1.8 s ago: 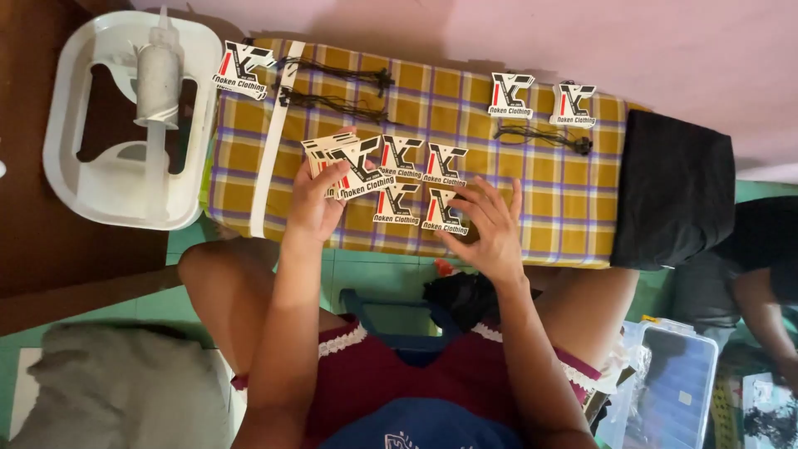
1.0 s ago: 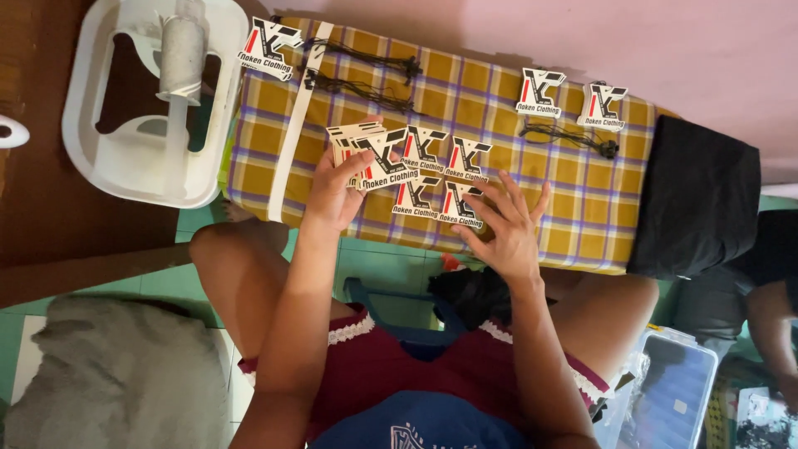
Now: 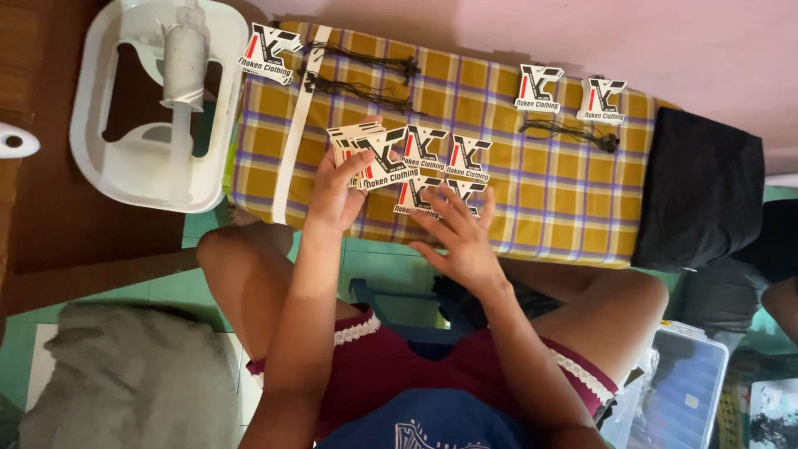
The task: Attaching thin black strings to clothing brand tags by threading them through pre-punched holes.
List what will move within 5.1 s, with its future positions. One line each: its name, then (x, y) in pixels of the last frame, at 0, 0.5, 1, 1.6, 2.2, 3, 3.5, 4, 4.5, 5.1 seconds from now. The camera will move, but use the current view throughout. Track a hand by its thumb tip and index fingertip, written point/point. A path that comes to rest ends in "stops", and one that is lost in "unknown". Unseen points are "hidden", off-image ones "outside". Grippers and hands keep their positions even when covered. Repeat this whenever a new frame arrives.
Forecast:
stack of clothing tags: (360, 152) (363, 152) (370, 161) (375, 157) (377, 152) (375, 154) (384, 152) (456, 201) (399, 173) (357, 155)
white logo clothing tag: (384, 158) (387, 158) (396, 172) (516, 161) stops
white logo clothing tag: hidden hidden hidden (392, 166) (386, 159) (394, 155) (404, 153) (465, 212) (527, 205) (516, 208)
left hand: (378, 147)/(372, 127) (380, 148)/(374, 130) (397, 165)/(386, 141) (395, 153)/(382, 131) (387, 146)/(378, 133) (388, 144)/(379, 130) (400, 150)/(384, 127) (477, 218)/(465, 187) (419, 166)/(407, 140) (357, 147)/(364, 124)
right hand: (410, 240)/(410, 212) (451, 224)/(456, 202) (397, 197)/(398, 169) (511, 191)/(521, 165) (522, 187)/(527, 162) (517, 187)/(524, 163) (514, 184)/(526, 156) (458, 245)/(470, 220) (524, 224)/(540, 201) (512, 229)/(522, 201)

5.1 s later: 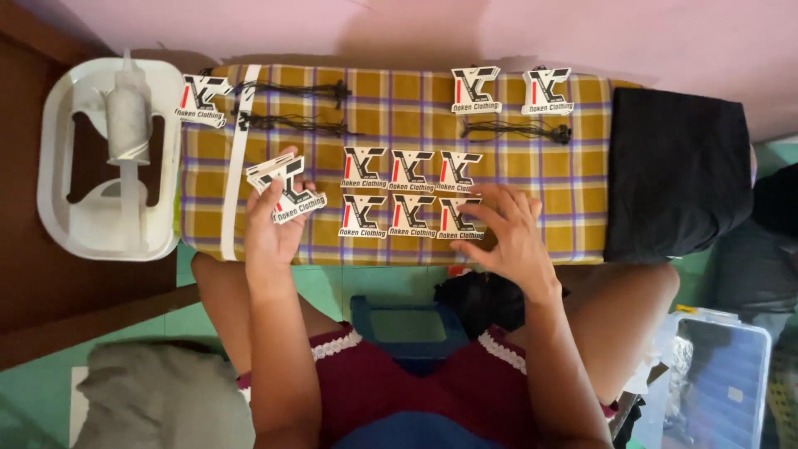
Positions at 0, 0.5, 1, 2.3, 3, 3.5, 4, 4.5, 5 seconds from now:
stack of clothing tags: (284, 187) (295, 188) (295, 183) (295, 168) (296, 165) (282, 172) (294, 178) (342, 222) (299, 184)
white logo clothing tag: (295, 195) (305, 196) (309, 186) (517, 174) (508, 173) stops
white logo clothing tag: hidden hidden hidden (311, 176) (312, 175) (300, 176) (317, 179) (371, 221) (515, 221)
left hand: (278, 180)/(291, 156) (286, 180)/(301, 163) (280, 178)/(291, 169) (299, 160)/(284, 155) (299, 160)/(285, 158) (284, 163)/(277, 159) (301, 171)/(290, 155) (368, 229)/(362, 197) (283, 169)/(286, 145)
right hand: (451, 242)/(459, 212) (453, 222)/(454, 190) (454, 216)/(458, 179) (499, 198)/(509, 167) (495, 189)/(510, 154) (327, 443)/(271, 431) (324, 357)/(294, 349) (364, 250)/(353, 238) (508, 240)/(515, 211)

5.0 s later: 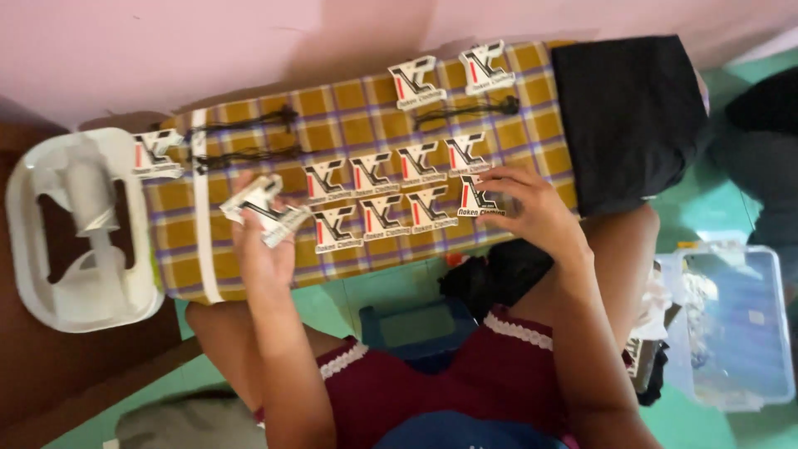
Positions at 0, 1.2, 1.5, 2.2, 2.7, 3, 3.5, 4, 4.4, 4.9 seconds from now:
stack of clothing tags: (263, 210) (291, 221) (335, 239) (251, 199) (252, 197) (254, 198) (254, 195) (258, 194) (266, 199) (277, 207)
white logo clothing tag: hidden (318, 217) (361, 244) (524, 137) (518, 146) stops
white logo clothing tag: hidden hidden hidden (274, 201) (267, 206) (266, 208) (269, 205) (278, 201) (292, 193) (309, 196)
left hand: (242, 198)/(243, 175) (306, 227)/(285, 183) (355, 257)/(342, 206) (257, 195)/(241, 180) (253, 194)/(246, 183) (255, 197)/(247, 189) (254, 193)/(247, 187) (265, 188)/(250, 183) (277, 199)/(258, 167) (301, 208)/(275, 175)
right hand: (477, 216)/(476, 186) (374, 260)/(359, 243) (352, 267)/(344, 249) (513, 161)/(520, 135) (513, 165)/(514, 137) (513, 163)/(515, 138) (519, 162)/(513, 139) (530, 141)/(529, 129) (542, 135)/(538, 128) (302, 248)/(278, 230)

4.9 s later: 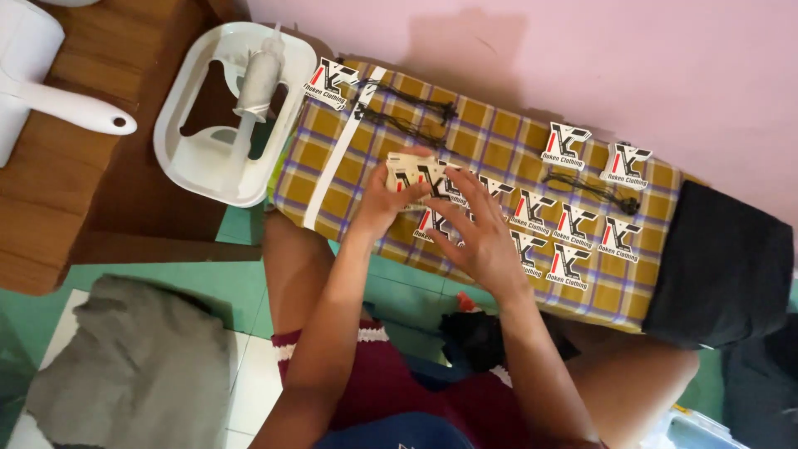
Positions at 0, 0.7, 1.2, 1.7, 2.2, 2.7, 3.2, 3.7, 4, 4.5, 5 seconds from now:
stack of clothing tags: (414, 180) (383, 173) (382, 174) (381, 175) (381, 175) (388, 173) (400, 177) (326, 170) stops
white logo clothing tag: (434, 185) (610, 258) (623, 284) (615, 283) stops
left hand: (435, 192)/(428, 154) (384, 170)/(382, 153) (373, 166)/(375, 164) (372, 168)/(374, 172) (372, 169)/(374, 172) (384, 167)/(392, 161) (400, 178)/(390, 140) (329, 160)/(309, 137) (326, 159)/(314, 140) (336, 148)/(332, 127) (453, 213)/(459, 193)
right hand: (427, 225)/(426, 200) (594, 270)/(612, 259) (608, 298)/(620, 284) (603, 298)/(613, 285) (604, 297)/(608, 286) (676, 291)/(676, 289) (705, 298)/(710, 295) stops

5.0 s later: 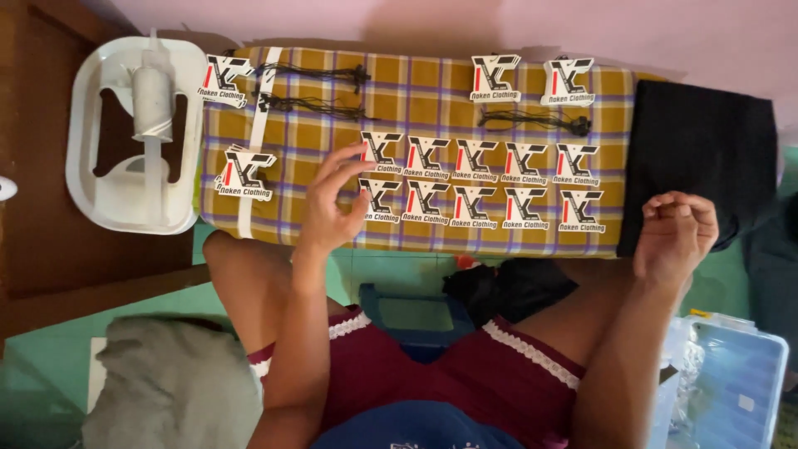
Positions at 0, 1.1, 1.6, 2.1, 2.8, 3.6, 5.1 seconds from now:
left hand: (375, 188)/(377, 165) (361, 194)/(379, 155) (359, 192)/(373, 160) (362, 198)/(376, 166) (363, 198)/(378, 163) (362, 199)/(380, 168) (370, 193)/(369, 151)
right hand: (679, 206)/(683, 204) (558, 193)/(564, 189) (390, 186)/(381, 162) (437, 198)/(416, 185) (476, 200)/(461, 180) (537, 201)/(529, 164) (537, 122)/(539, 121)

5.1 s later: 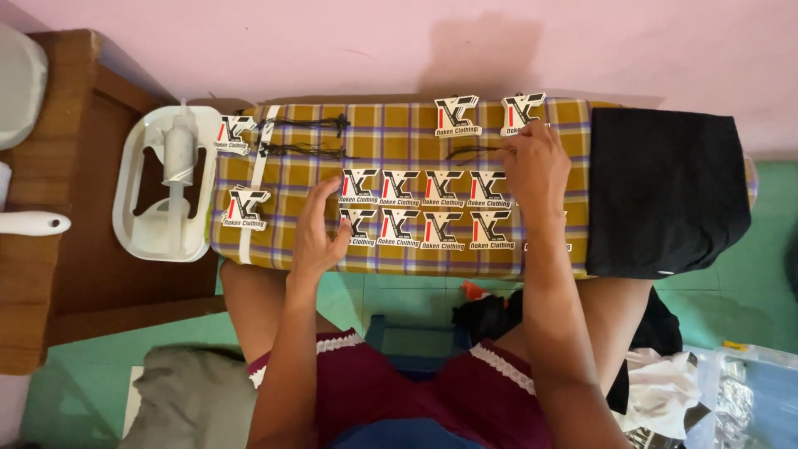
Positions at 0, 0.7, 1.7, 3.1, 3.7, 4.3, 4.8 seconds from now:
bundle of black strings: (499, 151) (432, 194) (426, 230) (418, 245) (383, 228) (354, 225) (315, 185)
single thin black string: hidden hidden hidden hidden hidden (437, 183) (495, 157)
left hand: (347, 221)/(343, 184) (421, 213)/(407, 173) (414, 235)/(410, 239) (407, 256)/(417, 267) (376, 227)/(388, 247) (353, 222)/(358, 245) (316, 181)/(318, 201)
right hand: (501, 153)/(503, 153) (432, 200)/(428, 192) (452, 233)/(444, 228) (412, 257)/(407, 252) (400, 240)/(388, 219) (451, 183)/(439, 179) (506, 159)/(498, 152)

